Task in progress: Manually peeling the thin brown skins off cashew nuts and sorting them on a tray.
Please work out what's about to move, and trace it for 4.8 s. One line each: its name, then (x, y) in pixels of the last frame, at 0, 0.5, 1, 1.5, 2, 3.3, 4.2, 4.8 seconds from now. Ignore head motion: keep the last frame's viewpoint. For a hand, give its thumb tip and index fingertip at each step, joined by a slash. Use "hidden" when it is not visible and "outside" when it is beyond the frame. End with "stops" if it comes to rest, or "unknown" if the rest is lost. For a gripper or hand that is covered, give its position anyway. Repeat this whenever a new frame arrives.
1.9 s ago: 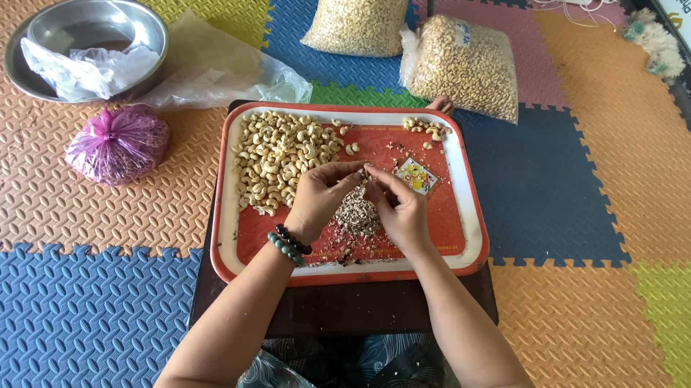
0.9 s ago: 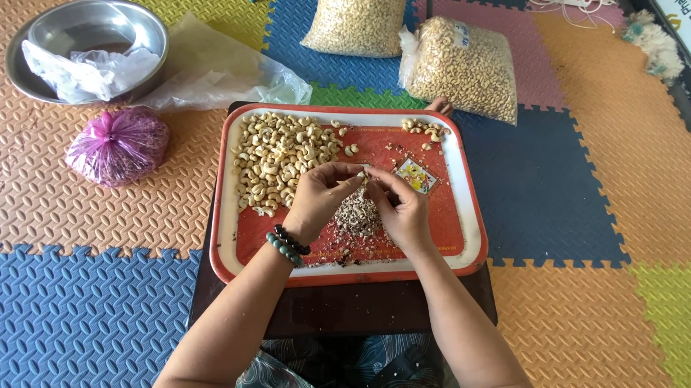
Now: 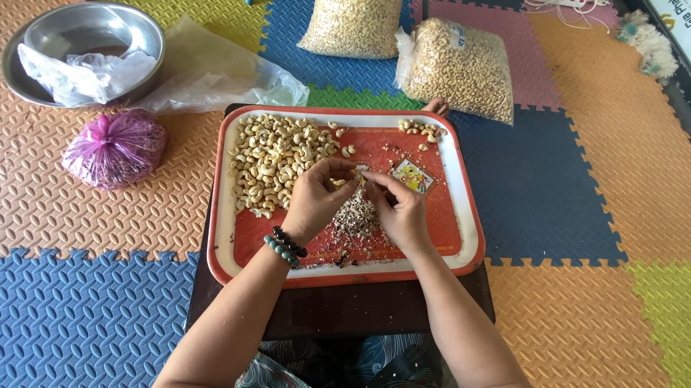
left hand: (356, 184)/(354, 169) (356, 185)/(355, 171) (359, 186)/(353, 164) (359, 178)/(356, 167) (354, 173)/(349, 169) (336, 163)/(338, 160) (352, 178)/(350, 166) (348, 175)/(348, 163)

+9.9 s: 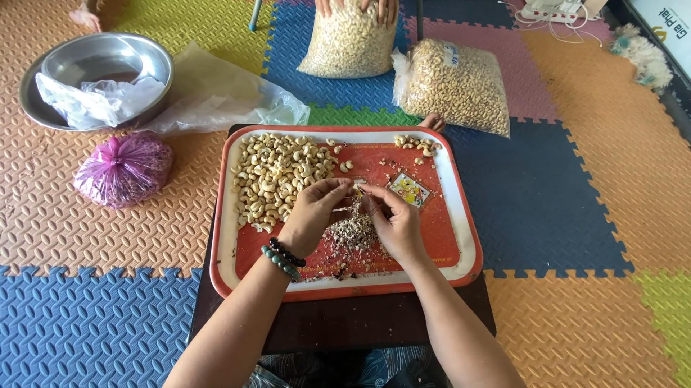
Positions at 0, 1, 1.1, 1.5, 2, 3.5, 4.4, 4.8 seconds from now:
cashew nut: hidden hidden hidden hidden (337, 196) (356, 186) stops
left hand: (345, 185)/(350, 184) (351, 187)/(349, 186) (351, 188)/(349, 187) (355, 193)/(351, 192) (317, 177)/(325, 161) (349, 194)/(347, 182) stops

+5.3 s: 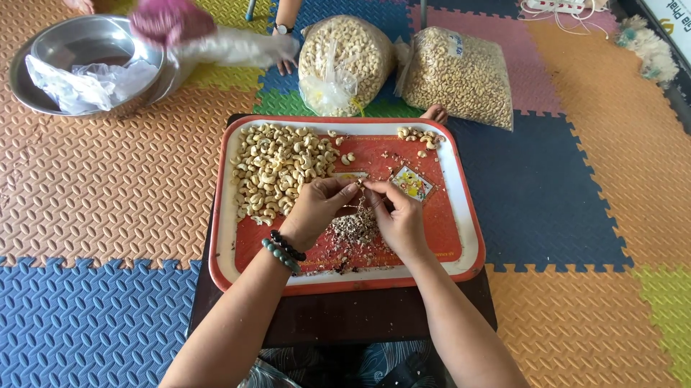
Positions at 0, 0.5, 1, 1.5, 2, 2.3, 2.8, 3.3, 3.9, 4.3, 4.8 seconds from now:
small peeling knife: (377, 196) (374, 194) (376, 192) (387, 192) (388, 190) (428, 171) (432, 157) (408, 166) (398, 188) (383, 194) (441, 146)
cashew nut: hidden hidden hidden hidden hidden hidden (418, 156) (386, 166) (357, 180) (363, 183) hidden
left hand: (353, 186)/(357, 184) (354, 187)/(357, 180) (357, 189)/(352, 176) (348, 187)/(345, 171) (345, 189)/(350, 174) (342, 192)/(344, 176) (344, 193)/(349, 181) (351, 192)/(350, 176) (352, 184)/(351, 172) (361, 189)/(357, 175) (336, 178)/(338, 164)
right hand: (369, 187)/(362, 181) (365, 192)/(361, 175) (366, 190)/(363, 172) (375, 187)/(371, 172) (374, 184)/(373, 162) (413, 164)/(431, 139) (423, 160)/(432, 129) (386, 170)/(402, 127) (385, 182)/(388, 155) (372, 193)/(366, 177) (431, 147)/(443, 120)

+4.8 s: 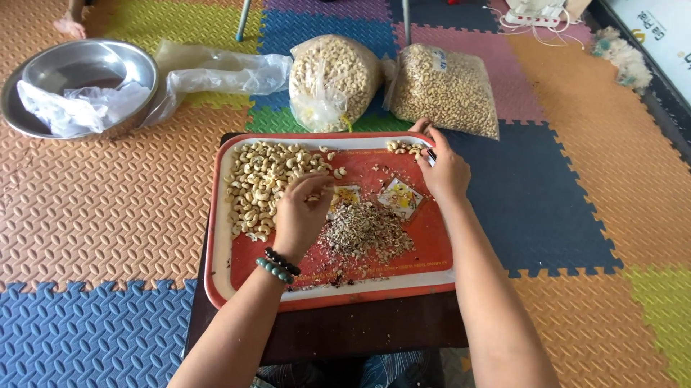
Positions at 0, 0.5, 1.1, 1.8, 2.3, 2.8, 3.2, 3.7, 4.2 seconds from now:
small peeling knife: (431, 157) (383, 182) (365, 202) (368, 204) stops
cashew nut: (418, 155) (359, 183) (347, 191) (348, 195) (353, 189) stops
left hand: (329, 192)/(331, 178) (343, 198)/(344, 172) (338, 188)/(341, 179) (338, 189)/(340, 185) (339, 190)/(342, 189) (348, 196)/(349, 188) (349, 197)/(348, 187) (352, 200)/(348, 192) (346, 197)/(346, 192)
right hand: (421, 158)/(432, 132) (363, 181)/(368, 156) (358, 203)/(352, 186) (360, 200)/(354, 189) (363, 201)/(357, 187) (363, 199)/(356, 188) (365, 199)/(359, 186) (362, 204)/(356, 193) (364, 200)/(358, 185)

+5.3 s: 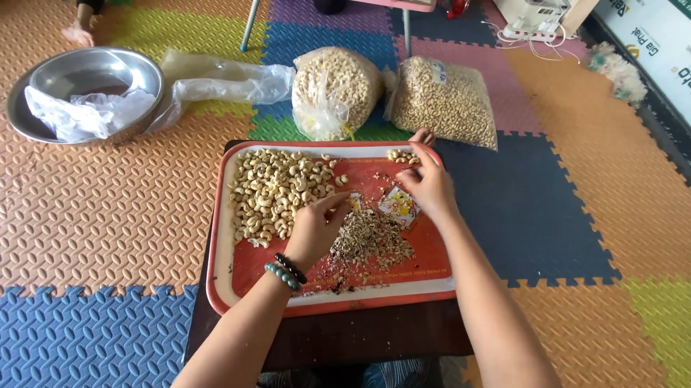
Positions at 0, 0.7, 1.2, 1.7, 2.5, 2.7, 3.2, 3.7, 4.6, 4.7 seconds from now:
small peeling knife: (417, 176) (388, 201) (369, 210) (369, 209) (368, 210) (369, 211) (370, 209) stops
cashew nut: (396, 178) (355, 198) (349, 194) (351, 194) (352, 198) stops
right hand: (399, 177)/(411, 147) (372, 196)/(387, 161) (358, 208)/(354, 188) (360, 208)/(357, 187) (362, 207)/(359, 194) (360, 207)/(358, 195) (362, 206)/(359, 191) (362, 205)/(359, 195) (366, 200)/(362, 193) (364, 203)/(361, 188)

